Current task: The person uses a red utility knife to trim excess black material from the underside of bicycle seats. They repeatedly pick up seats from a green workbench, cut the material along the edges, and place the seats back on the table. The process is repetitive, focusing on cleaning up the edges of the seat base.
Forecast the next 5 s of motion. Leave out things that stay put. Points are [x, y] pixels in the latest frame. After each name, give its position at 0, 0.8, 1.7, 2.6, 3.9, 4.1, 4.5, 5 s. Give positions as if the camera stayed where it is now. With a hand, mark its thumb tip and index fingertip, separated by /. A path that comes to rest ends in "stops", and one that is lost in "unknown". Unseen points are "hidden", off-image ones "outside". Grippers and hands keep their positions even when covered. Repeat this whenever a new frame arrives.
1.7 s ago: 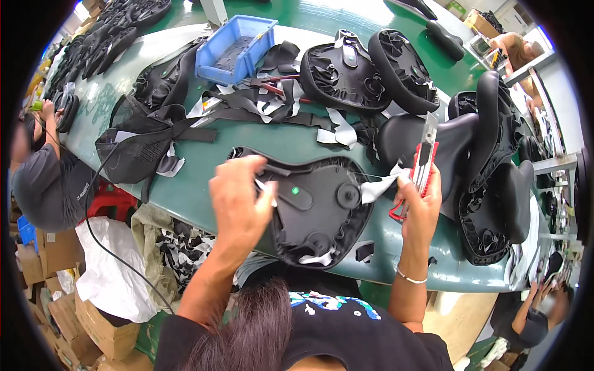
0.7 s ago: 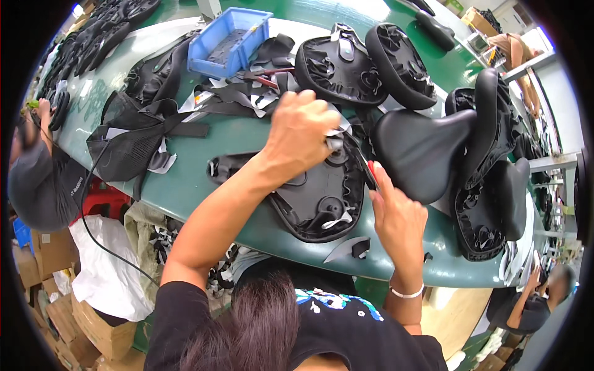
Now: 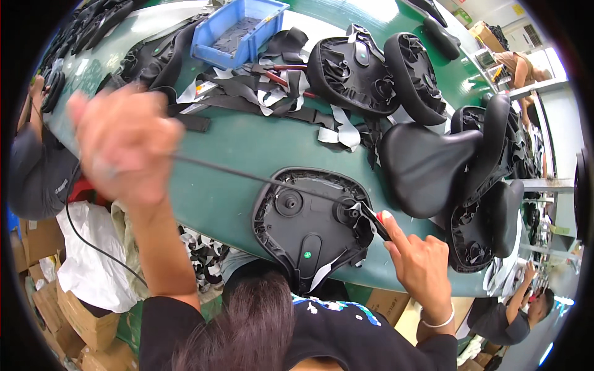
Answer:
red utility knife: [376, 223] [346, 278] [358, 168] [442, 39] [391, 204] [359, 239] [367, 174] [391, 205]
black bicycle seat: [311, 223] [301, 218] [306, 205] outside hidden hidden hidden hidden
black bicycle seat: [442, 39] [442, 39] [442, 39] [428, 21] [309, 180] [301, 196] [294, 209] [296, 218]
black trim strip: [237, 173] [245, 156] hidden hidden hidden hidden hidden hidden
left hand: [164, 110]/[193, 162] [134, 102]/[152, 97] [259, 170]/[248, 154] [327, 115]/[318, 105] [335, 138]/[321, 126] [297, 150]/[287, 137] [271, 189]/[247, 168] [341, 191]/[331, 187]
right hand: [392, 242]/[386, 211] [349, 289]/[359, 261] [345, 184]/[359, 168] [443, 28]/[445, 30] [397, 217]/[380, 189] [359, 261]/[369, 229] [359, 192]/[382, 163] [380, 219]/[395, 182]

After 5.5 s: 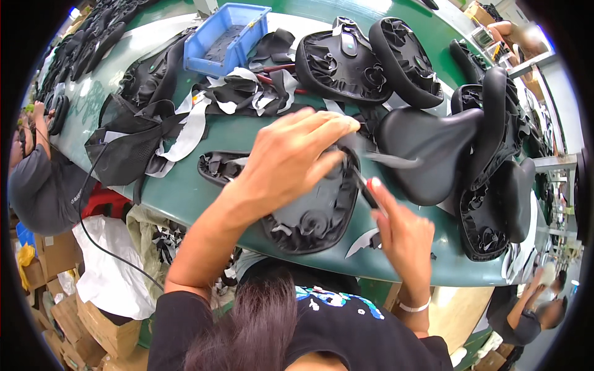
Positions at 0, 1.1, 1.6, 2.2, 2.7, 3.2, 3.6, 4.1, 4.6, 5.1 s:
red utility knife: [368, 193] [393, 199] [392, 258] [387, 212] [402, 172] [432, 95] [361, 236] [383, 206] [364, 258] [411, 147]
black bicycle seat: [302, 204] [325, 213] [336, 220] [346, 190] [330, 200] outside outside hidden hidden hidden
black bicycle seat: [406, 63] [406, 63] [406, 63] [406, 63] [406, 63] [406, 63] [331, 159] [298, 191] [293, 205] [289, 204]
black trim strip: hidden [343, 155] [377, 132] hidden hidden hidden hidden hidden hidden hidden
black trim strip: hidden hidden hidden hidden hidden hidden hidden hidden [361, 222] [368, 173]
left hand: [335, 146]/[333, 133] [314, 167]/[301, 146] outside/[310, 46] [310, 162]/[299, 157] [305, 151]/[293, 152] [339, 136]/[340, 139] [289, 114]/[309, 120] [318, 138]/[310, 125] [273, 158]/[263, 144] [248, 180]/[207, 156]
right hand: [376, 213]/[378, 177] [410, 222]/[402, 187] [385, 275]/[397, 244] [393, 240]/[404, 208] [399, 179]/[406, 167] [423, 91]/[418, 90] [368, 241]/[364, 222] [387, 218]/[385, 189] [364, 271]/[373, 242] [384, 156]/[396, 136]

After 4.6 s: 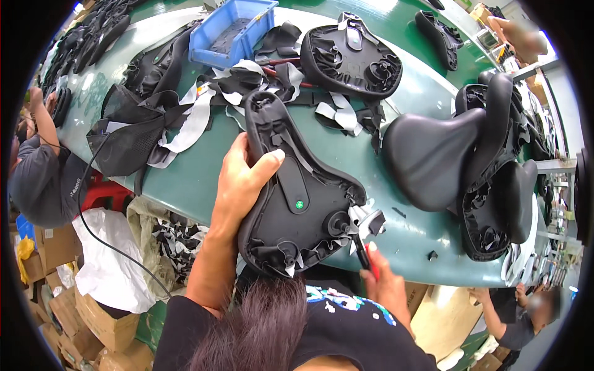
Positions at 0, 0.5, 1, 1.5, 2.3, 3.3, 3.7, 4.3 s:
red utility knife: [366, 255] [416, 145] [361, 187] [373, 205] [364, 168] [402, 199] [416, 190] [373, 208]
black bicycle seat: [297, 199] [292, 198] [298, 208] [301, 202] [305, 217] [304, 186] [305, 190] [307, 181]
black trim strip: [364, 219] [373, 170] [328, 156] hidden hidden hidden hidden hidden
left hand: [278, 151]/[268, 138] [252, 172]/[212, 148] [342, 171]/[326, 164] [331, 118]/[310, 99] [308, 159]/[291, 159] [350, 157]/[343, 156] [357, 166]/[353, 145] [333, 107]/[321, 109]
right hand: [365, 269]/[376, 239] [389, 153]/[401, 134] [377, 209]/[368, 177] [384, 221]/[376, 191] [361, 186]/[375, 151] [398, 208]/[406, 181] [413, 198]/[424, 171] [383, 222]/[381, 192]

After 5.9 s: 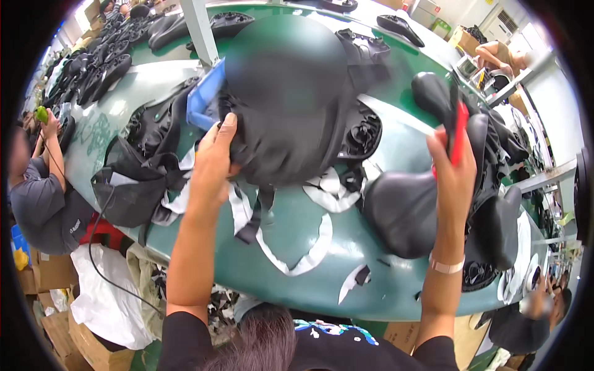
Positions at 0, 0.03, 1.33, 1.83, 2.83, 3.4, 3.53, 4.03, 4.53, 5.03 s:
red utility knife: [457, 128] [445, 101] [369, 245] [357, 285] [360, 254] [354, 244] [357, 265] [378, 256] [381, 286] [376, 270]
black bicycle seat: [288, 116] [276, 76] hidden hidden hidden hidden hidden hidden hidden hidden
black bicycle seat: [364, 48] [364, 48] [290, 243] [294, 255] [290, 272] [294, 254] [292, 248] [306, 279] [318, 282] [312, 280]
black trim strip: hidden hidden hidden [352, 249] [331, 236] [321, 187] [307, 197] [188, 244] [318, 205] [282, 246]
left hand: [236, 110]/[252, 129] [255, 130]/[268, 142] [282, 203]/[288, 198] [282, 215]/[284, 209] [328, 240]/[323, 239] [308, 180]/[292, 186] [277, 164]/[282, 174] [109, 205]/[132, 227] [269, 150]/[280, 171] [293, 234]/[282, 228]
right hand: [432, 137]/[437, 137] [423, 114]/[429, 117] [378, 255]/[374, 236] [359, 303]/[363, 277] [370, 274]/[368, 248] [363, 265]/[361, 236] [372, 278]/[365, 253] [398, 267]/[382, 243] [383, 300]/[387, 274] [371, 284]/[375, 266]

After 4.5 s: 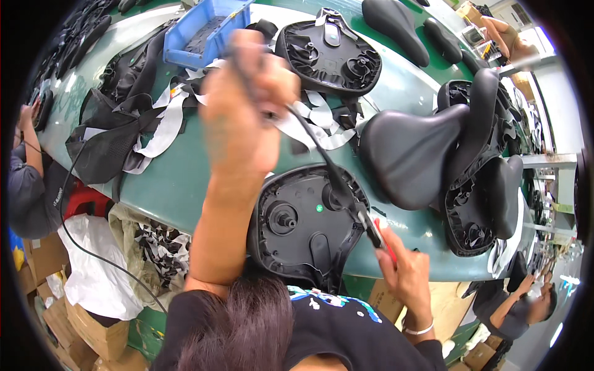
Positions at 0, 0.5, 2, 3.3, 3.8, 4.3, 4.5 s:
red utility knife: [377, 236] [372, 216] [369, 194] [367, 159] [340, 220] [344, 192] [333, 182]
black bicycle seat: [306, 223] [298, 223] outside stops
black bicycle seat: [394, 28] [394, 28] [273, 186] [254, 210] [270, 209] [264, 204] [264, 206]
black trim strip: [306, 130] [265, 187] hidden hidden hidden hidden hidden
black trim strip: hidden hidden hidden hidden [276, 156] [300, 149] [305, 154]
left hand: [248, 56]/[260, 78] [277, 170]/[265, 165] [277, 120]/[275, 119] [318, 192]/[291, 178] [251, 129]/[259, 152] [306, 144]/[283, 138] [311, 148]/[286, 144]
right hand: [379, 252]/[383, 222] [366, 232]/[371, 212] [381, 206]/[381, 177] [354, 185]/[365, 156] [347, 243]/[349, 210] [346, 204]/[350, 169] [343, 211]/[345, 176]

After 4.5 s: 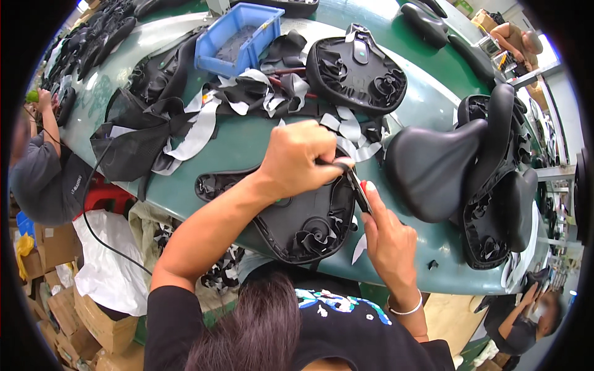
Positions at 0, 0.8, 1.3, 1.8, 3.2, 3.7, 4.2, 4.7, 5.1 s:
red utility knife: [360, 193] [396, 198] [400, 229] [451, 197] [417, 76] [391, 192] [365, 228] [391, 157] [396, 198]
black bicycle seat: [299, 211] [329, 206] [347, 210] [324, 222] outside hidden hidden hidden hidden
black bicycle seat: [425, 26] [425, 26] [425, 26] [425, 26] [373, 4] [298, 177] [297, 190] [294, 208] [296, 217]
black trim strip: [336, 165] [220, 168] [389, 114] hidden hidden hidden hidden hidden hidden
left hand: [342, 159]/[319, 154] [94, 123]/[114, 183] [379, 91]/[381, 108] [318, 176]/[308, 164] [318, 87]/[332, 89] [303, 126]/[298, 121] [288, 139]/[284, 133] [263, 168]/[234, 151] [345, 193]/[322, 196]
right hand: [368, 220]/[371, 187] [419, 218]/[402, 187] [408, 254]/[409, 224] [434, 208]/[440, 193] [416, 78]/[411, 59] [398, 208]/[397, 179] [366, 252]/[372, 222] [371, 174]/[388, 141] [394, 210]/[403, 181]

